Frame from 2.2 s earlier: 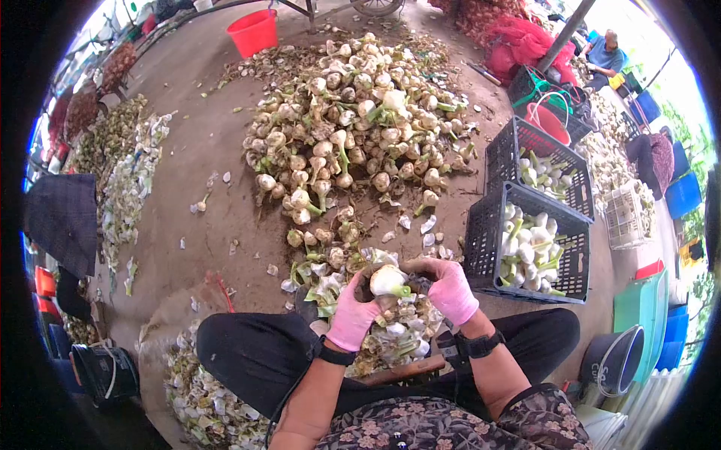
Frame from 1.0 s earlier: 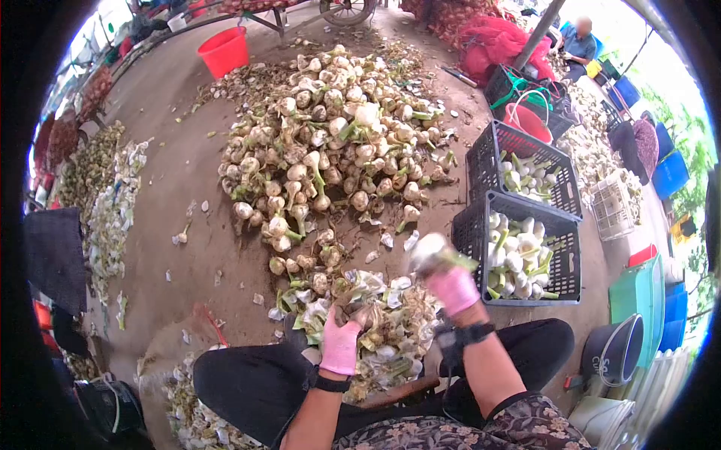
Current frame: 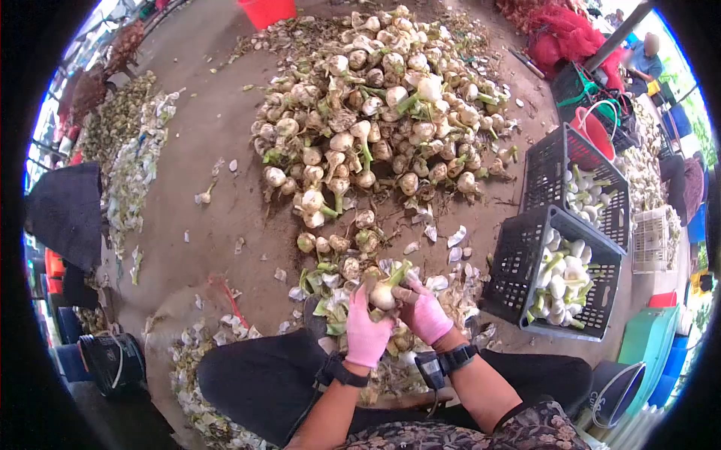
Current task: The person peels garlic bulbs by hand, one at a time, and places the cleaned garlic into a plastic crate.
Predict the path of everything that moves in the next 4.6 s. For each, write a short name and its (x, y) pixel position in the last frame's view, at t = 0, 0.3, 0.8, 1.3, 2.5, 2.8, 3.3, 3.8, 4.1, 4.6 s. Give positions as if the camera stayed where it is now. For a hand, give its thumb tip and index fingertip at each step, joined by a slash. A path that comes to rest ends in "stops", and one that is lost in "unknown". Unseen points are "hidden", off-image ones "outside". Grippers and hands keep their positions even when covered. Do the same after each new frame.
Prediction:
garlic bulb with green stem: (383, 295) (395, 314) (396, 323) (390, 331) (404, 342) (401, 342) (416, 360) (403, 355) (411, 364) (411, 343)
small dark knife: hidden hidden (433, 316) (439, 336) (437, 342) (435, 342) (444, 335) (433, 356) (432, 360) (447, 343)
left hand: (395, 311)/(370, 282) (404, 331)/(382, 301) (392, 341)/(387, 307) (390, 342)/(391, 318) (400, 361)/(402, 323) (399, 354)/(402, 323) (411, 365)/(421, 335) (399, 359)/(407, 331) (404, 353)/(415, 338) (421, 362)/(415, 334)
right hand: (396, 295)/(392, 285) (400, 300)/(405, 275) (434, 321)/(424, 292) (426, 332)/(425, 310) (427, 345)/(422, 324) (435, 341)/(426, 325) (444, 330)/(444, 324) (438, 354)/(427, 341) (441, 350)/(437, 339) (435, 344)/(435, 319)

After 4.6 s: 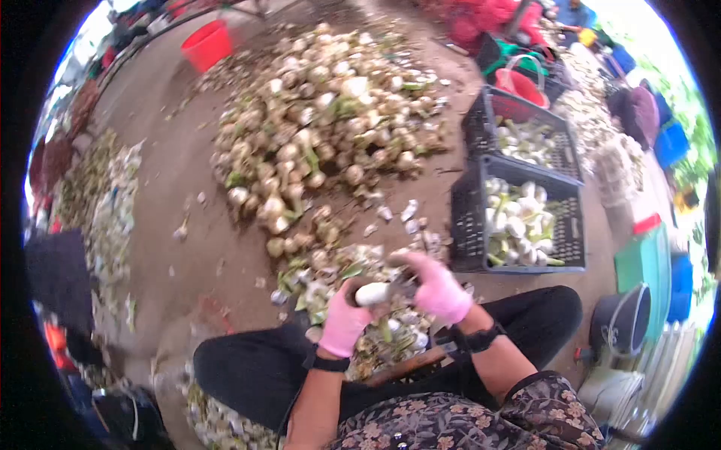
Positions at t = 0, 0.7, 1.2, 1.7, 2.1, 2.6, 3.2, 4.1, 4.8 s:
white garlic bulb with green stem: hidden hidden hidden hidden (533, 164) (558, 139) hidden hidden hidden
small dark knife: (403, 283) (560, 219) hidden hidden hidden hidden hidden hidden hidden
left hand: (387, 309)/(375, 285) (378, 273)/(372, 265) (378, 269)/(368, 264) (391, 261)/(385, 258) (389, 260)/(380, 263) (389, 264)/(387, 262) (327, 240)/(310, 233) (307, 221)/(299, 213) (311, 273)/(302, 259)
right hand: (392, 286)/(386, 264) (554, 215)/(552, 203) (553, 164)/(548, 151) (537, 160)/(535, 158) (530, 172)/(528, 160) (558, 142)/(561, 135) (497, 147)/(487, 145) (468, 316)/(434, 317) (444, 436)/(397, 445)

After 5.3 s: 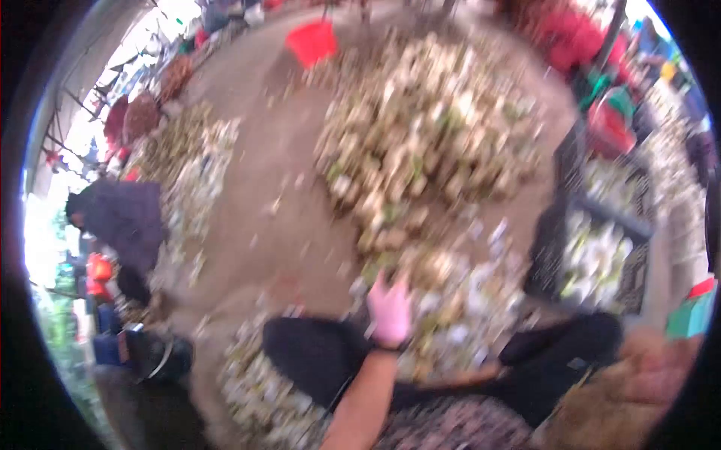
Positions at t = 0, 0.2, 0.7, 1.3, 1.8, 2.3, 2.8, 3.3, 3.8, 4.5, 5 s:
garlic bulb with thick green stem: hidden (400, 270) (433, 296) (439, 297) (445, 296) (431, 296) (444, 295) (448, 302) (442, 294) (449, 296) (569, 243)
small dark knife: hidden hidden (458, 298) (461, 294) (478, 292) (470, 295) (475, 299) (467, 297) (470, 301) (474, 310) (465, 289)
left hand: (401, 278)/(396, 268) (399, 275)/(397, 264) (449, 301)/(431, 274) (446, 313)/(429, 278) (414, 282)/(449, 284) (439, 305)/(434, 286) (457, 313)/(440, 279) (437, 302)/(446, 282) (434, 298)/(440, 281) (447, 304)/(446, 286) (463, 301)/(461, 289)
right hand: (509, 412)/(471, 404) (483, 326)/(454, 292) (445, 296)/(446, 282) (445, 290)/(444, 280) (470, 294)/(465, 270) (459, 292)/(454, 278) (470, 297)/(462, 272) (468, 290)/(465, 280) (469, 303)/(461, 284) (473, 306)/(467, 271) (567, 257)/(562, 245)

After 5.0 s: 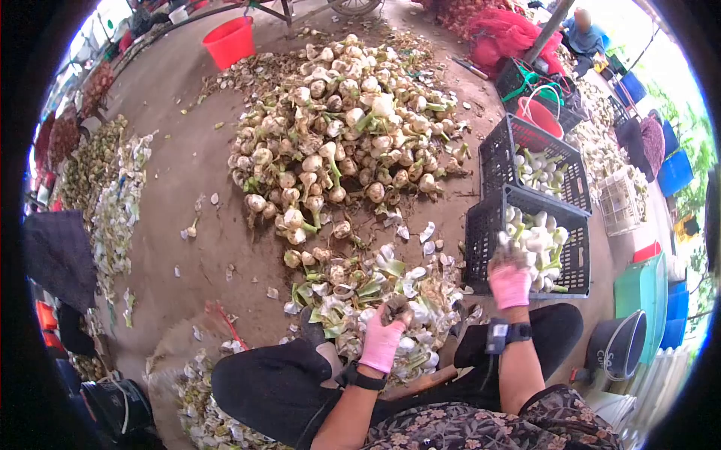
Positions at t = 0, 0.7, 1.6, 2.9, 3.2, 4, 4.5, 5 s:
garlic bulb with green stem: hidden (368, 288) (382, 316) (394, 319) (400, 321) (400, 322) (398, 311) (523, 234)
small dark knife: (408, 302) (392, 277) (412, 303) (423, 311) (416, 306) (414, 318) hidden hidden
left hand: (409, 315)/(403, 301) (378, 309)/(353, 285) (359, 319)/(375, 305) (403, 331)/(388, 302) (389, 327)/(394, 306) (417, 335)/(391, 298) (408, 316)/(390, 296) (337, 282)/(333, 268)
right hand: (510, 254)/(502, 243) (382, 274)/(381, 267) (402, 305)/(397, 285) (423, 314)/(409, 299) (415, 302)/(411, 290) (416, 320)/(401, 308) (409, 322)/(402, 283) (522, 252)/(518, 239)

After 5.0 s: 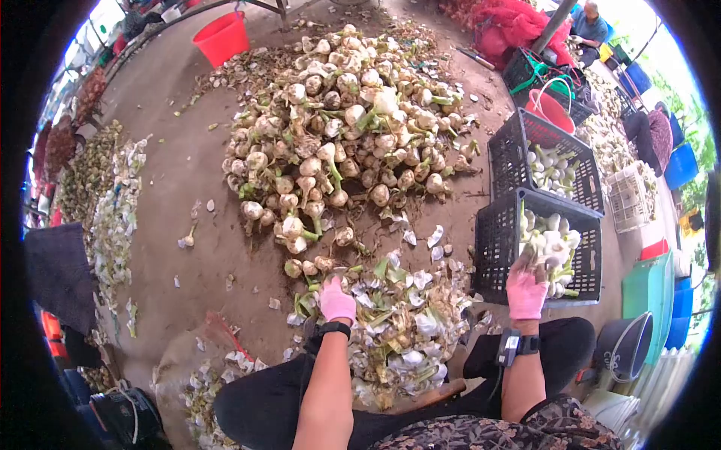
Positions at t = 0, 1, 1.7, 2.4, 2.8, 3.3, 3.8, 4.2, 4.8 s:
garlic bulb with pale green stem: (336, 281) (410, 332) (395, 334) (399, 336) (405, 338) (401, 340) (404, 350) stops
left hand: (341, 294)/(336, 279) (421, 347)/(398, 315) (400, 346)/(385, 320) (408, 352)/(394, 323) (412, 353)/(395, 320) (393, 342)/(397, 323) (391, 347)/(407, 333) (421, 353)/(406, 328) (426, 357)/(408, 333)
right hand: (537, 265)/(533, 250) (424, 318)/(415, 298) (427, 332)/(416, 311) (429, 315)/(421, 297) (431, 322)/(425, 297) (430, 329)/(423, 321) (429, 321)/(425, 311) (431, 337)/(415, 322) (436, 336)/(421, 326)

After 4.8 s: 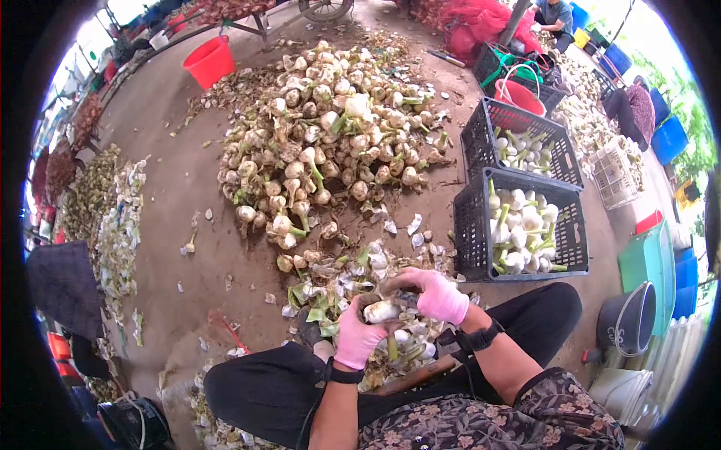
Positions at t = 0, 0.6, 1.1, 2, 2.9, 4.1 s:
garlic bulb with pale green stem: (381, 312) (384, 323) (385, 319) (468, 231) hidden hidden
small garlic bulb with green stem: hidden hidden hidden (329, 249) (378, 267) (372, 298)
small dark knife: (406, 298) (405, 321) (414, 293) hidden (404, 272) (404, 295)
left hand: (399, 321)/(381, 300) (401, 336)/(391, 310) (406, 332)/(383, 298) (341, 257)/(329, 244) (378, 269)/(371, 257) (358, 300)/(365, 286)
right hand: (406, 299)/(389, 289) (415, 318)/(402, 315) (419, 291)/(411, 284) (473, 241)/(459, 232) (398, 274)/(400, 260) (394, 296)/(396, 287)

